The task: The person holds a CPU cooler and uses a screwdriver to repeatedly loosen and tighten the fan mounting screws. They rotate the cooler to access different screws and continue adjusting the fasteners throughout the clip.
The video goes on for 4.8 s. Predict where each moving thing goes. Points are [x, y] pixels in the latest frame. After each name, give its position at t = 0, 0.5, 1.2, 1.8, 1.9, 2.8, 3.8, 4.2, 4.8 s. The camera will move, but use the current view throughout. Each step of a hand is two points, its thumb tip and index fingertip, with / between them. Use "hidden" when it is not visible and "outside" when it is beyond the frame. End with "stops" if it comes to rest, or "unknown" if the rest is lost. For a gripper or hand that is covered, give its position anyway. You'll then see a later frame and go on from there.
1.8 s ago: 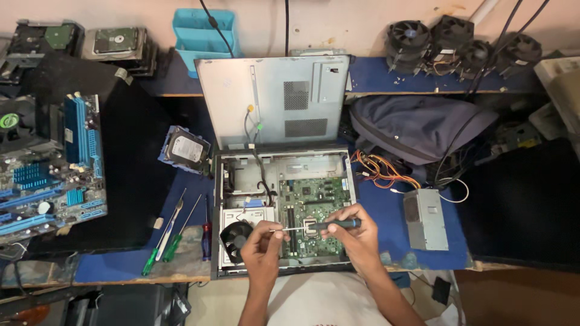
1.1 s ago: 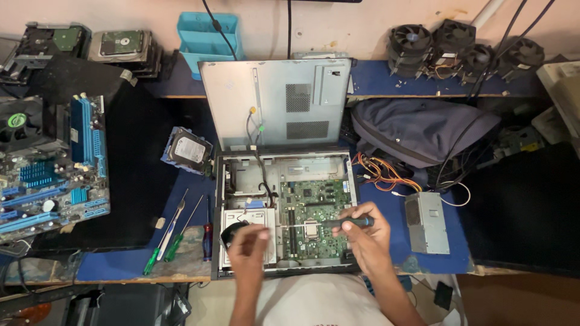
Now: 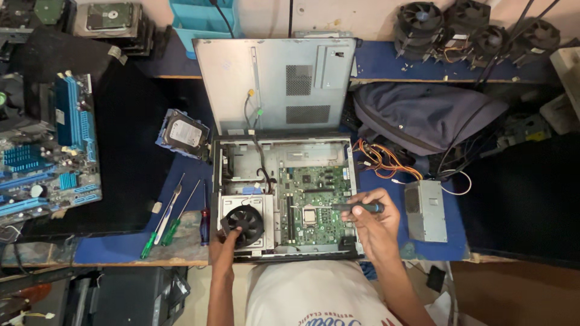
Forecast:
black CPU cooler fan with heatsink: [243, 225] [253, 226] [326, 237] [338, 236] [339, 240] [327, 249] [324, 265] [336, 255] [339, 259]
black and green handled screwdriver: [340, 207] [340, 195] [343, 182] [363, 167] [367, 168] [417, 166] [424, 172] [491, 214] [430, 237]
left hand: [241, 220]/[235, 215] [246, 223]/[244, 205] [306, 241]/[307, 222] [317, 257]/[305, 217] [315, 257]/[307, 214] [266, 242]/[299, 207] [291, 282]/[306, 214] [322, 288]/[307, 204] [329, 294]/[311, 200]
right hand: [357, 208]/[365, 202] [353, 201]/[359, 195] [351, 188]/[357, 186] [377, 190]/[381, 187] [381, 192]/[385, 190] [424, 193]/[428, 193] [435, 199]/[433, 201] [483, 253]/[483, 246] [440, 265]/[447, 259]

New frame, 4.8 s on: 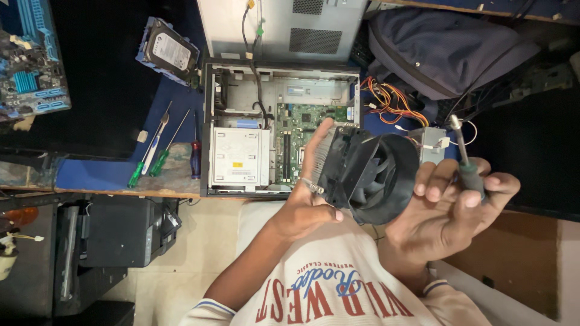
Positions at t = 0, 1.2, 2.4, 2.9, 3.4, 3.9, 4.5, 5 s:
black CPU cooler fan with heatsink: [365, 176] [341, 159] [343, 160] [347, 159] [348, 162] [348, 164] [330, 165] [336, 157]
black and green handled screwdriver: [467, 163] [493, 111] [433, 201] [439, 203] [442, 208] [443, 213] [491, 180] [488, 193]
left hand: [338, 221]/[324, 121] [321, 203]/[304, 115] [321, 202]/[308, 110] [326, 201]/[312, 108] [323, 206]/[311, 108] [323, 207]/[312, 108] [303, 209]/[300, 115] [307, 204]/[304, 109]
right hand: [475, 194]/[481, 188] [482, 160]/[470, 135] [362, 195]/[372, 194] [366, 194]/[374, 195] [366, 196]/[375, 200] [366, 196]/[373, 203] [416, 188]/[414, 188] [381, 195]/[398, 181]

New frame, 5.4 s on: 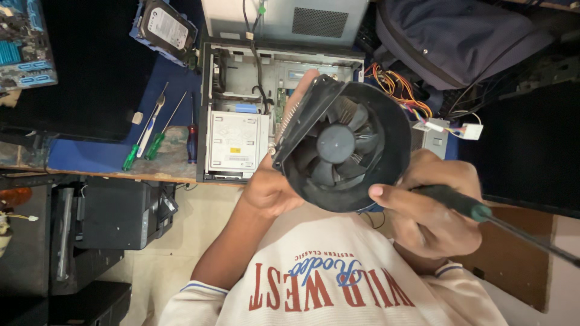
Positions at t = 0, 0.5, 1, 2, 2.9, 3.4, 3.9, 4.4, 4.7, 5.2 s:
black CPU cooler fan with heatsink: [342, 145] [345, 133] [349, 131] [343, 119] [309, 87] [310, 86] [312, 86] [299, 90] [275, 91] [282, 97]
black and green handled screwdriver: [481, 213] [489, 184] [482, 224] [467, 210] [328, 106] [331, 105] [333, 110] [385, 161] [387, 175] [405, 176]
left hand: [305, 193]/[313, 108] [303, 190]/[308, 88] [273, 143]/[323, 70] [238, 113]/[316, 65] [253, 73]/[302, 47] [253, 71]/[304, 43] [254, 75]/[303, 47] [242, 74]/[298, 42] [254, 77]/[294, 60] [236, 74]/[293, 50]
right hand: [385, 188]/[383, 188] [374, 181]/[387, 172] [380, 179]/[375, 180] [368, 170]/[366, 170] [319, 130]/[316, 118] [321, 128]/[318, 117] [323, 131]/[319, 120] [360, 174]/[354, 169] [387, 198]/[402, 181] [421, 189]/[431, 177]

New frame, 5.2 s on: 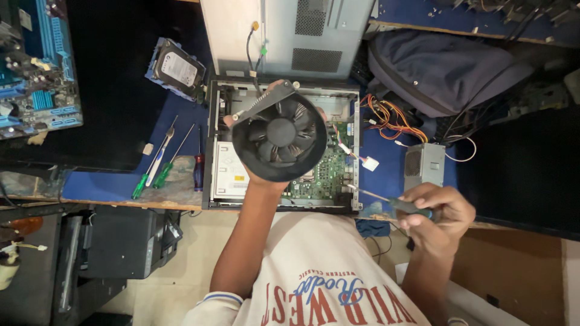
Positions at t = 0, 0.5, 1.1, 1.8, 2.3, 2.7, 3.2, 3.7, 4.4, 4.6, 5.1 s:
black CPU cooler fan with heatsink: [280, 134] [305, 140] [344, 152] [347, 146] [351, 148] [351, 153] [339, 162] [349, 176] [351, 194] [356, 200] [357, 203]
black and green handled screwdriver: [395, 203] [436, 154] [389, 64] [380, 60] [386, 72] [401, 79] [489, 184] [463, 185] [441, 156] [426, 156] [412, 161]
left hand: [240, 115]/[289, 94] [249, 123]/[303, 96] [284, 125]/[342, 112] [288, 119]/[343, 110] [292, 118]/[348, 109] [289, 125]/[344, 110] [297, 177]/[321, 108] [295, 184]/[341, 160] [327, 227]/[340, 154] [336, 231]/[343, 158] [336, 235]/[347, 159]
right hand: [411, 215]/[420, 204] [448, 186]/[426, 172] [413, 104]/[407, 87] [403, 99]/[398, 85] [408, 113]/[409, 95] [423, 118]/[423, 100] [540, 204]/[536, 185] [507, 210]/[503, 194] [467, 182]/[466, 173] [455, 177]/[457, 172] [441, 179]/[452, 177]

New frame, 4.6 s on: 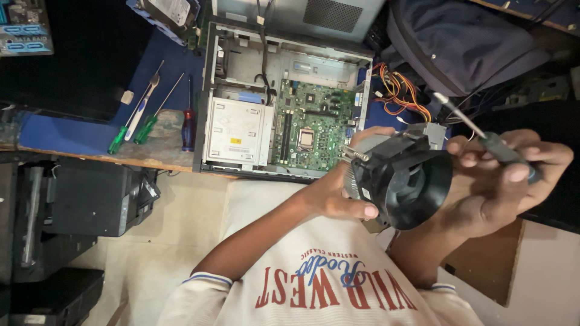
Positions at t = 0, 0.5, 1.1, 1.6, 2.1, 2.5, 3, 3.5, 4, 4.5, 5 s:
black CPU cooler fan with heatsink: [399, 180] [401, 184] [387, 163] [374, 152] [365, 151] [362, 151] [364, 148] [357, 145] stops
black and green handled screwdriver: [488, 139] [474, 144] [469, 216] [435, 216] [407, 214] [404, 208] [414, 179] [436, 149] [430, 148] [433, 148] [424, 151]
left hand: [375, 213]/[385, 132] [376, 217]/[389, 134] [372, 204]/[364, 116] [367, 193]/[345, 107] [362, 194]/[335, 112] [360, 193]/[333, 109] [364, 185]/[337, 109] [368, 177]/[333, 108] [372, 170]/[340, 109] stops
right hand: [525, 166]/[519, 160] [513, 168]/[518, 165] [505, 240]/[518, 240] [454, 245]/[478, 232] [421, 246]/[453, 235] [419, 241]/[453, 224] [437, 196]/[482, 192] [460, 145]/[500, 149] [465, 147]/[492, 156] [465, 142]/[494, 149] [454, 156]/[488, 162]

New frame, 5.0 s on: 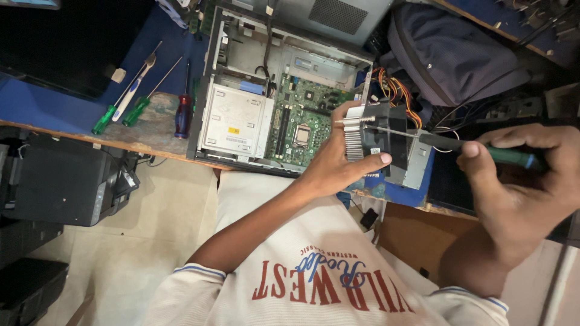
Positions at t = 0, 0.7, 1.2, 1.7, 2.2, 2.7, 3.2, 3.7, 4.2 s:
black CPU cooler fan with heatsink: [374, 135] [377, 140] [373, 132] [374, 129] [375, 130] [375, 123] [386, 94] [469, 119] [490, 123]
black and green handled screwdriver: [444, 142] [442, 143] [436, 135] [445, 126] [456, 136] [439, 133] [502, 171] [543, 148] [575, 138]
left hand: [385, 160]/[355, 98] [385, 163]/[361, 104] [378, 152]/[359, 103] [374, 146]/[361, 101] [375, 148]/[362, 99] [380, 145]/[359, 93] [368, 144]/[364, 82] [444, 176]/[419, 71] [446, 188]/[430, 80]
right hand: [474, 149]/[507, 154] [473, 143]/[500, 151] [453, 129]/[481, 130] [466, 122]/[495, 129] [486, 140]/[515, 141] [468, 132]/[496, 133] [567, 186]/[555, 188] outside outside/[565, 145]

